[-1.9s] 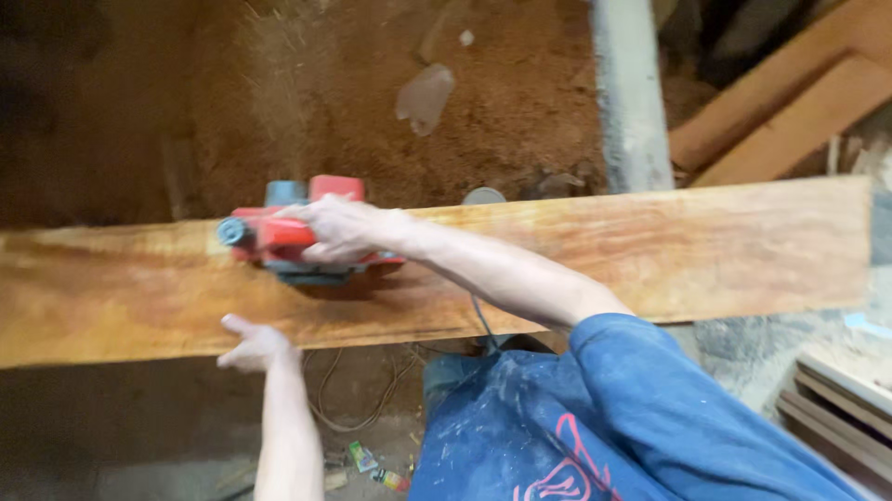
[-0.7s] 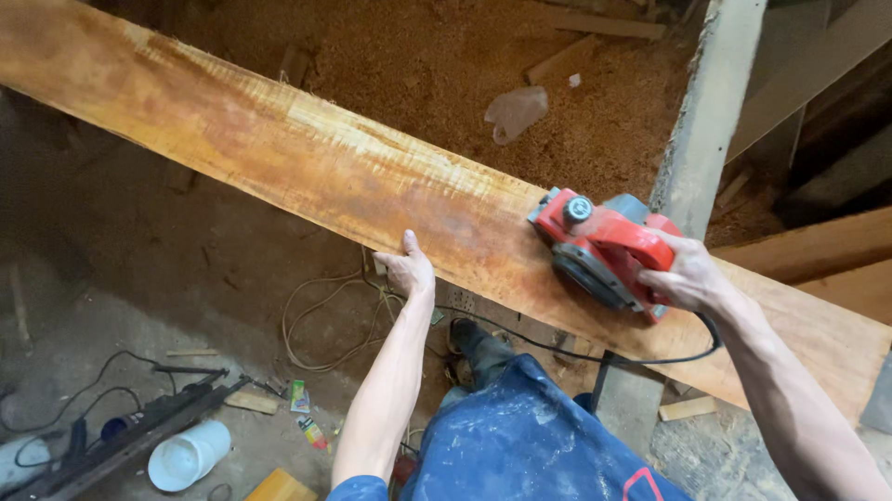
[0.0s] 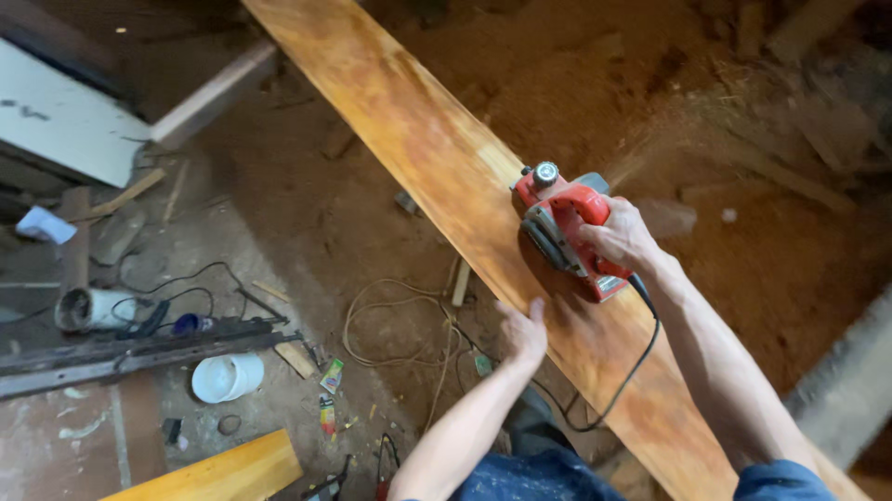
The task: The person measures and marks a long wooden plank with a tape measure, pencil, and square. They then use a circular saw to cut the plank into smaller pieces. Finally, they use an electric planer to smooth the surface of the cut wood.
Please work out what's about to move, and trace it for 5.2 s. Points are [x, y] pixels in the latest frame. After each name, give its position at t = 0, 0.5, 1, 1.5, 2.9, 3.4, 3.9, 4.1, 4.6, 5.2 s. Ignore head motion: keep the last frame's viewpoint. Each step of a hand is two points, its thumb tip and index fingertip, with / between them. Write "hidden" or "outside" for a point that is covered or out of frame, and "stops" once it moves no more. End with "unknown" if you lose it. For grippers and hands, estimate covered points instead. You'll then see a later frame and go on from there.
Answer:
red electric planer: [569, 234] [511, 162] [466, 103] [387, 26] [547, 266] [598, 319] [407, 157] [344, 154] [292, 183] [342, 182]
left hand: [539, 298]/[494, 303] [462, 223]/[432, 232] [400, 145]/[377, 166] [349, 86]/[336, 110] [492, 203]/[496, 180] [504, 223]/[511, 196] [333, 209]/[334, 212] [308, 258]/[314, 270] [279, 276]/[285, 288] [315, 212]/[319, 220]
right hand: [583, 233]/[579, 215] [517, 158]/[526, 134] [469, 104]/[472, 83] [395, 31]/[404, 12] [534, 264]/[546, 268] [577, 321]/[601, 327] [410, 191]/[418, 183] [354, 196]/[361, 180] [303, 206]/[308, 194] [348, 201]/[347, 188]

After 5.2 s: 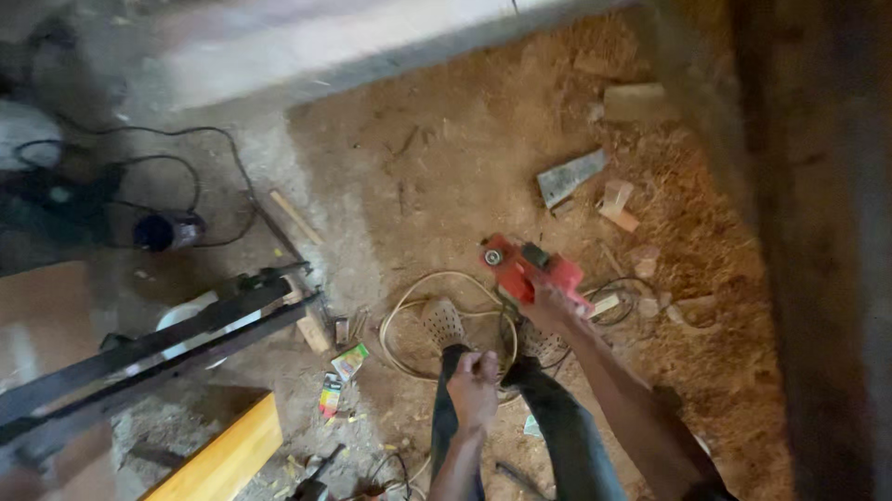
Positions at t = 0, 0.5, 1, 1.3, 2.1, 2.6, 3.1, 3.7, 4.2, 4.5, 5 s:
red electric planer: [530, 276] [510, 240] [492, 243] stops
long orange-brown wooden plank: outside outside outside outside outside outside [689, 354] [678, 325] [782, 373] [777, 348] [724, 356]
short notched wooden block: [638, 103] [638, 103] [638, 103] [638, 103] [550, 217] [446, 290] [520, 303] [525, 325] [577, 224] [620, 182] [675, 167]
left hand: [490, 354]/[483, 357] [507, 297]/[504, 293] [542, 239]/[537, 229] [552, 218]/[545, 201] [455, 249]/[451, 250] [445, 372]/[418, 348] [477, 348]/[468, 318] [477, 365]/[472, 331] [475, 263]/[493, 230] [561, 198]/[566, 181] [563, 192]/[558, 174]
right hand: [520, 306]/[524, 273] [503, 268]/[508, 245] [571, 189]/[577, 195] [632, 140]/[627, 148] [563, 235]/[551, 237] [435, 339]/[439, 341] [735, 341]/[775, 336] [737, 315]/[753, 344] [869, 383]/outside [828, 380]/[881, 427] [762, 371]/[808, 418]

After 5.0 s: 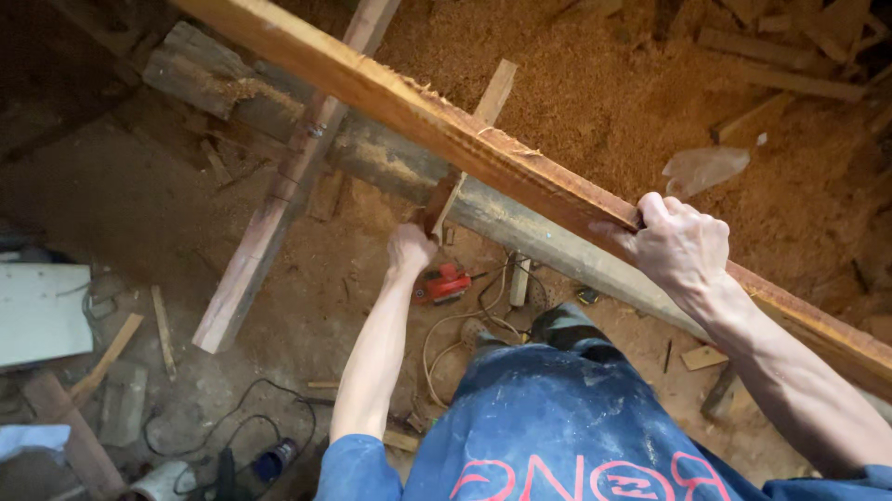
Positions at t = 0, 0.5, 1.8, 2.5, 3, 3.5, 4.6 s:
red electric planer: [445, 283] [445, 283] [445, 283] [445, 283] [403, 319] [524, 408] outside
long orange-brown wooden plank: [606, 223] [629, 236] [635, 149] stops
short notched wooden block: [466, 156] [480, 128] [396, 225] [396, 225] [396, 225] [396, 225] hidden
left hand: [434, 236]/[421, 230] [434, 228]/[428, 222] [429, 368]/[426, 374] [450, 363]/[443, 364] [455, 367]/[448, 369] [484, 410]/[481, 400] [705, 480]/[698, 461]
right hand: [595, 232]/[648, 224] [598, 234]/[648, 226] [488, 344]/[496, 339] [421, 311]/[417, 293] [411, 304]/[412, 294] [526, 373]/[522, 382] outside

